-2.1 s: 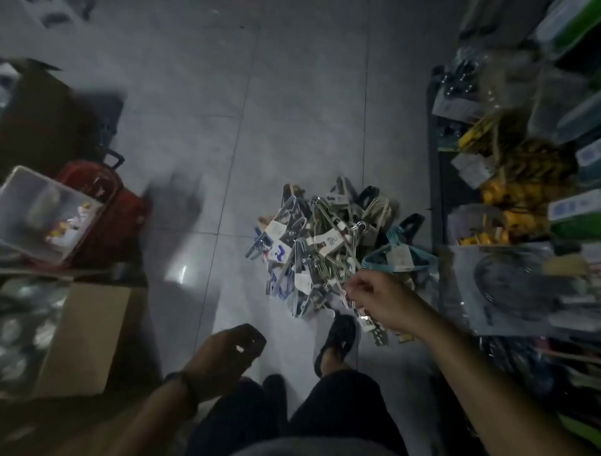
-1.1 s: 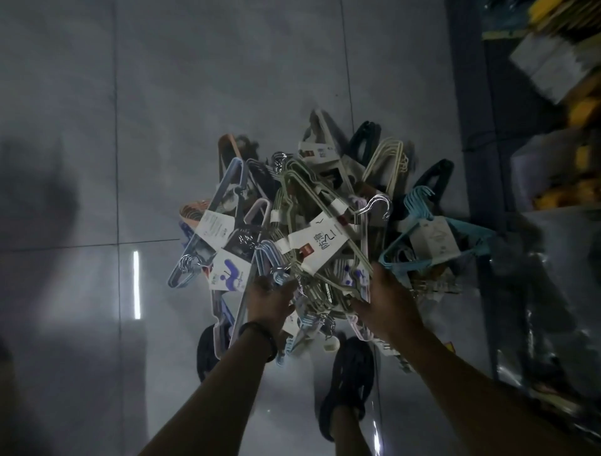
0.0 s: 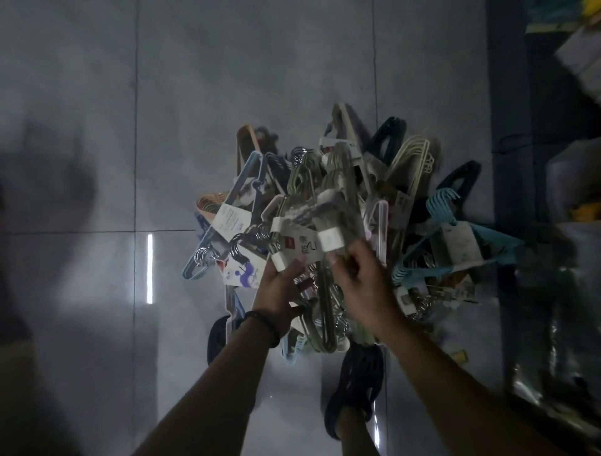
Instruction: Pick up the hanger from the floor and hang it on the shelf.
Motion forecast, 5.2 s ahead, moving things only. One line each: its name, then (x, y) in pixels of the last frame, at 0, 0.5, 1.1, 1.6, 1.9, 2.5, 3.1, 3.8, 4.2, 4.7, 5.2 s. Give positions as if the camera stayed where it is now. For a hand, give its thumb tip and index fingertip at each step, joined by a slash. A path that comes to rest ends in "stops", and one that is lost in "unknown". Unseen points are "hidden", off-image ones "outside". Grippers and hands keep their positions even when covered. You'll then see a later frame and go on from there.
green hanger pack with white label: (300, 256) (305, 275) hidden hidden hidden hidden hidden hidden hidden hidden hidden
green hanger pack with white label: (338, 228) (312, 253) hidden hidden hidden hidden hidden hidden hidden hidden hidden
right hand: (331, 259)/(338, 260) (300, 294)/(296, 278) unknown

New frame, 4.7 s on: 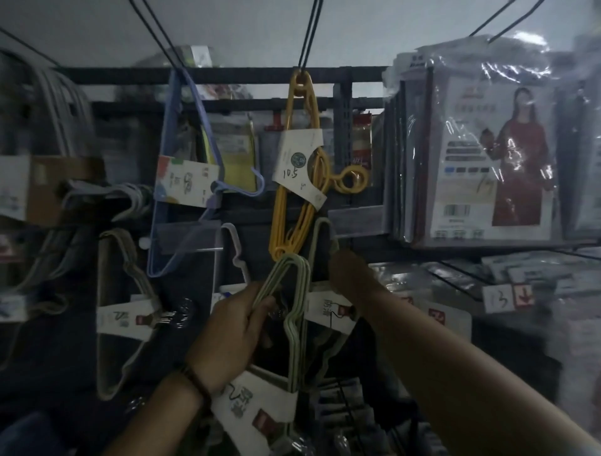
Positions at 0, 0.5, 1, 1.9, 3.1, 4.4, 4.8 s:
green hanger pack with white label: (261, 395) (306, 374) (345, 359) (330, 316) hidden hidden hidden
green hanger pack with white label: (329, 310) (320, 298) (320, 298) hidden hidden hidden hidden
left hand: (268, 295)/(281, 294) (301, 281)/(313, 271) (331, 308)/(317, 259) (324, 322)/(317, 273) unknown
right hand: (337, 269)/(341, 266) (323, 304)/(324, 296) (364, 290)/(357, 250) (344, 270)/(343, 252) unknown

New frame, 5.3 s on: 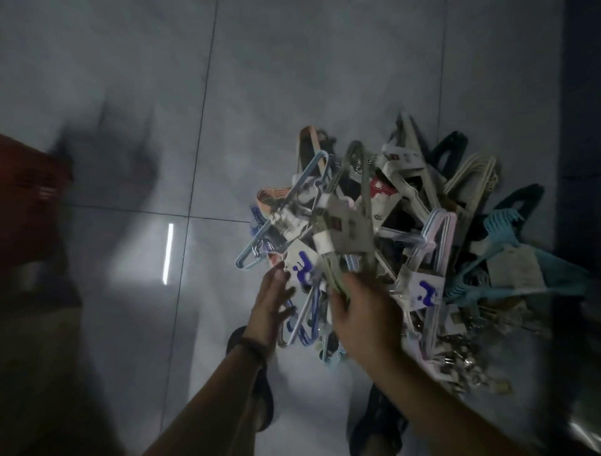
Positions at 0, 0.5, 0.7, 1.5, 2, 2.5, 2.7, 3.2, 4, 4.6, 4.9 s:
green hanger pack with white label: (346, 230) (294, 277) (293, 272) (288, 277) hidden hidden hidden hidden hidden hidden hidden
pastel pink and blue hanger pack: (302, 267) (302, 267) (295, 302) (290, 302) (354, 355) hidden hidden hidden hidden hidden hidden
left hand: (278, 266)/(282, 261) (276, 271)/(282, 270) (285, 272)/(274, 270) (271, 305)/(281, 279) unknown
right hand: (334, 293)/(342, 294) (318, 289)/(327, 290) (305, 275)/(305, 289) (289, 277)/(289, 285) unknown

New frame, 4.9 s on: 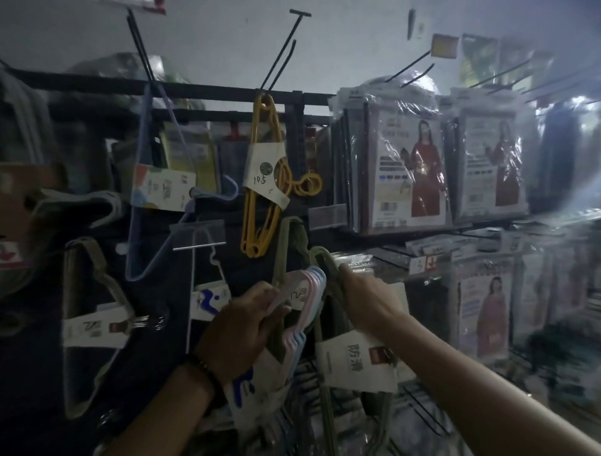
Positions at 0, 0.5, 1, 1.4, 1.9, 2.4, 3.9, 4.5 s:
green hanger pack with white label: (355, 360) (343, 318) (328, 307) (320, 307) (303, 294) stops
pastel pink and blue hanger pack: (258, 381) (289, 344) (284, 343) (294, 337) (262, 349) (189, 377) (206, 307) (200, 309)
left hand: (287, 304)/(288, 302) (308, 286)/(314, 257) (295, 283)/(304, 265) (294, 277)/(306, 282) (249, 283)/(256, 274) (190, 297)/(195, 285) (205, 302)/(190, 260) outside
right hand: (335, 281)/(344, 284) (338, 251)/(346, 249) (323, 245)/(331, 245) (318, 255)/(321, 240) (298, 256)/(315, 246) (205, 307)/(212, 268) (213, 268)/(210, 255) outside

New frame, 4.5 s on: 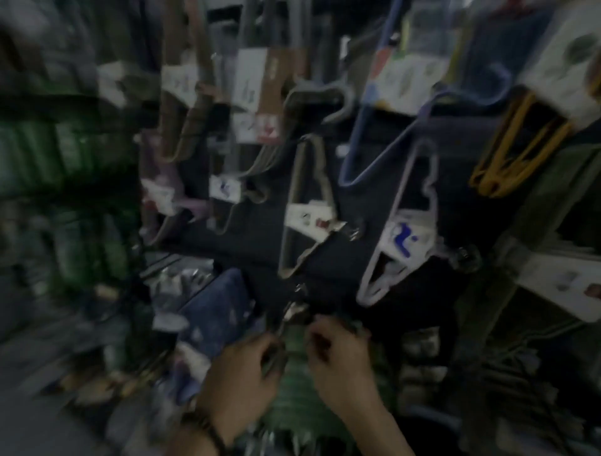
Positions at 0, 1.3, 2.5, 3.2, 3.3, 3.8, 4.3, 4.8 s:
left hand: (281, 361)/(283, 355) outside outside outside outside outside outside outside
right hand: (313, 344)/(310, 342) outside outside outside outside outside outside outside

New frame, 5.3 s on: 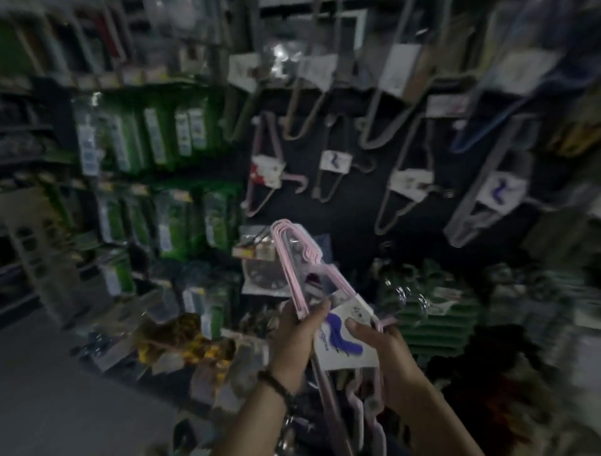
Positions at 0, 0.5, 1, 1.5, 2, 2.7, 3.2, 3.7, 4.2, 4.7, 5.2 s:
pastel pink and blue hanger pack: (338, 348) (575, 315) (564, 259) (498, 230) (511, 216) (525, 210) (504, 217) (546, 212) (580, 209) (586, 194) (568, 192)
pink hanger pack with purple logo: (344, 334) (568, 310) (573, 267) (582, 243) (584, 214) (566, 203) (527, 190) (570, 170) (570, 170) (570, 170) hidden
left hand: (330, 301)/(325, 307) (528, 274)/(524, 281) (572, 207)/(533, 215) (498, 190)/(491, 206) (524, 183)/(545, 172) (538, 174)/(560, 158) (507, 169)/(509, 168) (535, 153)/(525, 166) (560, 184)/(553, 152) (566, 177)/(561, 142) (544, 178)/(551, 138)
right hand: (341, 327)/(338, 323) outside (578, 208)/(569, 207) (582, 188)/(575, 189) (592, 167)/(584, 163) (580, 162)/(576, 156) (543, 156)/(538, 169) (542, 182)/(557, 148) (582, 176)/(577, 147) (586, 172)/(592, 144) (572, 165)/(570, 140)

